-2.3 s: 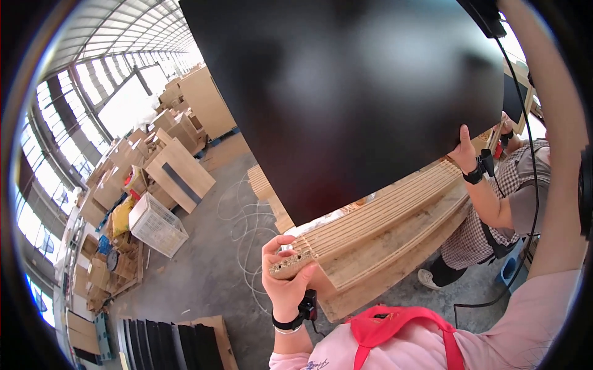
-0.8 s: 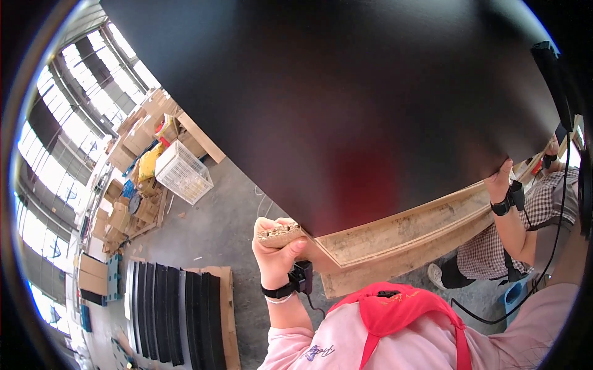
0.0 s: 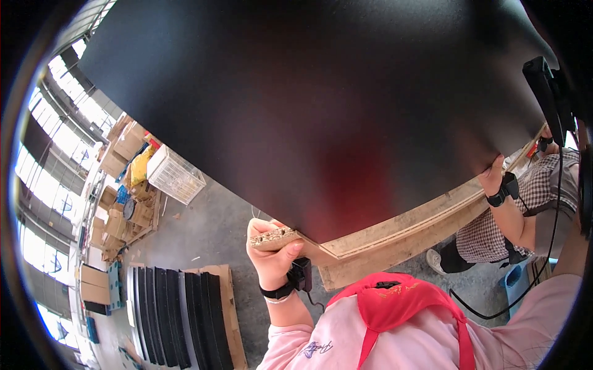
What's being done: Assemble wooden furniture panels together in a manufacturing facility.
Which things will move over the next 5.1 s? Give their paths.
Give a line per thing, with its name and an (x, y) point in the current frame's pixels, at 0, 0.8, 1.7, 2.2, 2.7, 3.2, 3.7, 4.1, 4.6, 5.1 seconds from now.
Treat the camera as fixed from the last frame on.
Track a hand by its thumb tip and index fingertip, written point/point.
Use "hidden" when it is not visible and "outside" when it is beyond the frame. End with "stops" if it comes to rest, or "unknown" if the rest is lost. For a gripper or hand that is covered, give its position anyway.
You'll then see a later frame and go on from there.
large black panel: (334, 97) (344, 112) (346, 133) (339, 134) (337, 134) (338, 138) (347, 190) (349, 147) (356, 155) (364, 168)
wooden frame with drilled side post: (298, 246) (300, 246) (296, 247) (295, 244) (293, 243) (288, 238) (285, 243) (285, 238) (282, 240) (285, 246)
left hand: (302, 244)/(272, 232) (303, 242)/(272, 230) (296, 251)/(267, 232) (300, 244)/(271, 228) (305, 250)/(287, 221) (302, 251)/(284, 225) (305, 246)/(288, 222) (309, 248)/(291, 225) (304, 250)/(285, 227) (312, 253)/(294, 229)
right hand: (503, 157)/(481, 140) (493, 171)/(473, 156) (539, 182)/(531, 158) (437, 65)/(439, 30) (427, 53)/(424, 26) (426, 53)/(423, 31) (424, 141)/(420, 114) (450, 91)/(444, 66) (451, 99)/(446, 77) (456, 123)/(456, 99)

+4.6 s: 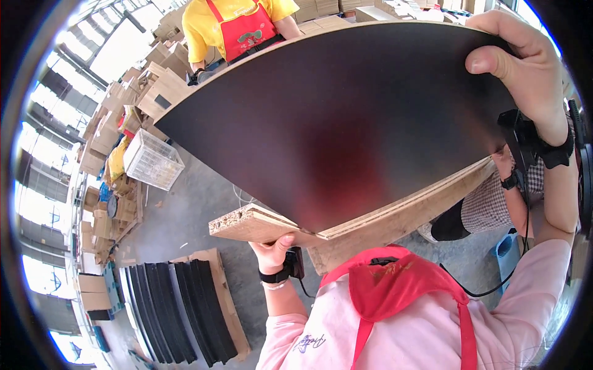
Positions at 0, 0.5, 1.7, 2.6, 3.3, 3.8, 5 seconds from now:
large black panel: (347, 125) (361, 142) (376, 182) (387, 181) (394, 181) (384, 191) (419, 189)
wooden frame with drilled side post: (264, 228) (269, 237) (262, 239) (260, 240) (277, 223) (289, 219) (281, 230)
left hand: (290, 239)/(266, 213) (300, 242)/(277, 215) (308, 233)/(272, 216) (301, 239)/(275, 229) (298, 236)/(272, 211) (307, 231)/(279, 205) (327, 236)/(306, 218)
right hand: (470, 62)/(462, 35) (479, 92)/(478, 63) (473, 143)/(487, 111) (462, 149)/(477, 125) (421, 164)/(403, 55) (338, 263)/(321, 74) (427, 224)/(431, 222)

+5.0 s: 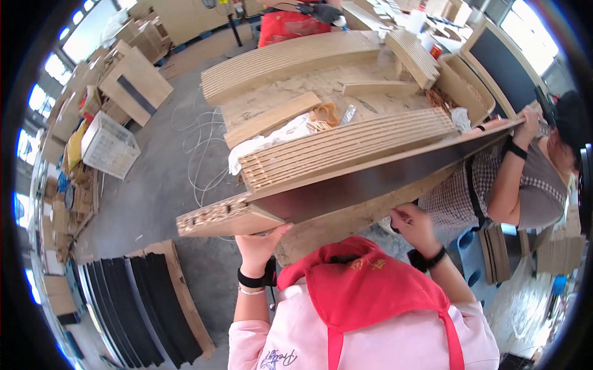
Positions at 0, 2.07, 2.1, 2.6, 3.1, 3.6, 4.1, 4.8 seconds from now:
large black panel: (389, 179) (378, 200) (377, 206) (371, 200) (366, 186) (363, 178) (367, 175) (391, 195)
wooden frame with drilled side post: (241, 221) (234, 262) (236, 263) (242, 258) (252, 270) (259, 271) (252, 268) (234, 254)
left hand: (290, 228)/(268, 208) (285, 235)/(278, 225) (285, 236)/(278, 225) (273, 237)/(276, 226) (267, 258)/(273, 247) (275, 261)/(277, 249) (268, 260)/(262, 246) (269, 241)/(252, 234)
right hand: (394, 214)/(399, 213) (444, 159)/(458, 133) (442, 160)/(458, 133) (429, 166)/(457, 143) (312, 290)/(351, 216) (319, 245)/(345, 225) (290, 268)/(340, 216) (533, 238)/(531, 193)

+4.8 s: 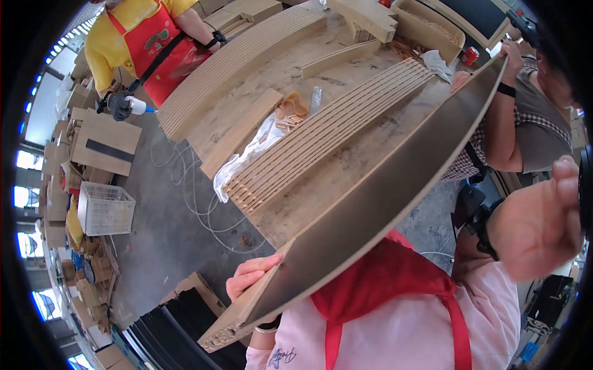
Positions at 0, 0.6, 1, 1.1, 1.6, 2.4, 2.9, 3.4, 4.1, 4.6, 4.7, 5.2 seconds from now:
large black panel: (385, 190) (386, 165) (381, 177) (387, 175) (378, 213) (400, 189) (419, 130) (417, 137) (360, 192) (342, 203) (337, 205) (362, 209)
wooden frame with drilled side post: (248, 301) (228, 294) (234, 291) (239, 292) (234, 300) (248, 275) (249, 247) (250, 262) (232, 273) (235, 279) (239, 272) (255, 264)
left hand: (275, 279)/(258, 275) (265, 275)/(242, 271) (270, 273)/(246, 267) (274, 273)/(251, 270) (270, 299)/(203, 287) (288, 271)/(219, 273) (301, 238)/(260, 245) (299, 237)/(263, 250) (272, 259)/(214, 259) (278, 257)/(233, 263) (279, 255)/(229, 262) (288, 256)/(238, 257)
right hand: (546, 256)/(547, 202) (490, 120)/(505, 101) (547, 104)/(533, 39) (459, 104)/(453, 70) (457, 94)/(439, 70) (426, 175)/(449, 112) (351, 211)/(337, 193) (353, 219)/(340, 205) (415, 161)/(435, 107) (394, 159)/(446, 91) (401, 174)/(434, 92) (289, 294)/(259, 184)

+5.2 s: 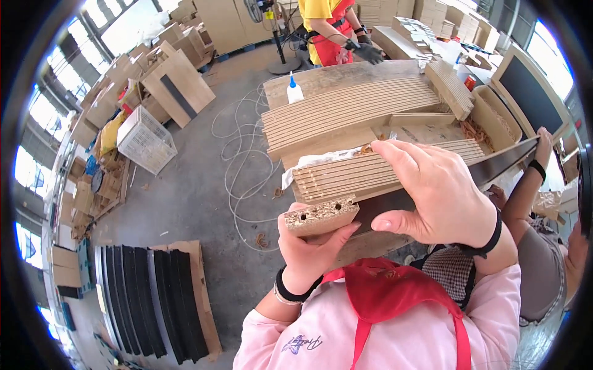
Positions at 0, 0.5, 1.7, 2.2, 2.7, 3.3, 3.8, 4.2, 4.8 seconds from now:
large black panel: (435, 190) (425, 192) (434, 235) (429, 220) (412, 214) (426, 218) (435, 215) (427, 211) (439, 202)
wooden frame with drilled side post: (323, 220) (309, 221) (315, 289) (288, 267) (314, 241) (326, 247) (320, 242) (311, 239) (329, 241)
long wooden rail with dowels: hidden hidden hidden hidden (398, 181) (395, 192) (403, 198) (399, 198) (405, 180)
left hand: (355, 225)/(311, 209) (341, 232)/(312, 202) (324, 250)/(332, 235) (329, 256)/(320, 227) (318, 197)/(299, 199) (299, 211)/(292, 223) (311, 225)/(304, 234) (305, 235)/(301, 236) (297, 218)/(302, 201)
right hand: (373, 228)/(390, 144) (497, 143)/(490, 123) (483, 168)/(471, 176) (465, 172)/(460, 179) (476, 176)/(466, 171) (482, 185)/(471, 176) (485, 173)/(476, 170) (478, 154)/(477, 161) (462, 154)/(473, 171)

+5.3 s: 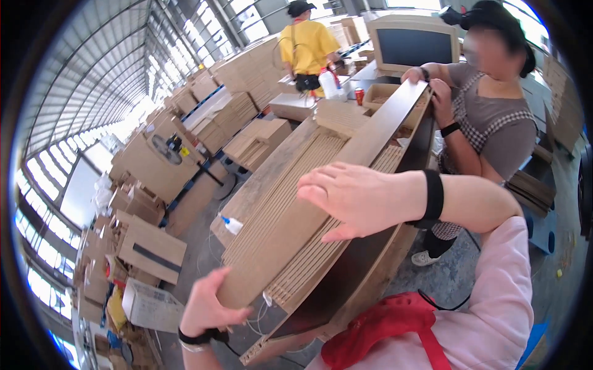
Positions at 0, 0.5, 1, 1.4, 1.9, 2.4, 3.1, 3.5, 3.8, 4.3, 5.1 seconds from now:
large black panel: (371, 245) (371, 245) (356, 260) (354, 260) (354, 258) (356, 254) (359, 259) (360, 258) (364, 245) (359, 254) (367, 240)
wooden frame with drilled side post: (283, 344) (283, 344) (272, 341) (270, 335) (270, 341) (276, 335) (276, 341) (269, 338) (280, 327) (281, 319) (278, 319)
long wooden rail with dowels: (324, 185) (289, 228) (284, 262) (285, 266) (295, 274) (296, 270) (297, 278) (287, 283) (295, 269) (276, 277) (272, 283)
left hand: (251, 311)/(235, 270) outside/(140, 302) (287, 330)/(222, 328) (285, 323)/(226, 327) (274, 329)/(245, 325) (284, 326)/(228, 321) (290, 329)/(224, 332) (282, 325)/(213, 323) (286, 323)/(240, 315) (292, 318)/(263, 315) (290, 316)/(261, 308)
right hand: (329, 231)/(310, 192) (340, 203)/(282, 169) (329, 241)/(274, 193) (338, 232)/(281, 199) (347, 238)/(293, 216) (344, 234)/(290, 213) (338, 241)/(294, 224) (339, 240)/(294, 223) (342, 244)/(301, 213) (255, 314)/(233, 254) (263, 307)/(233, 263)

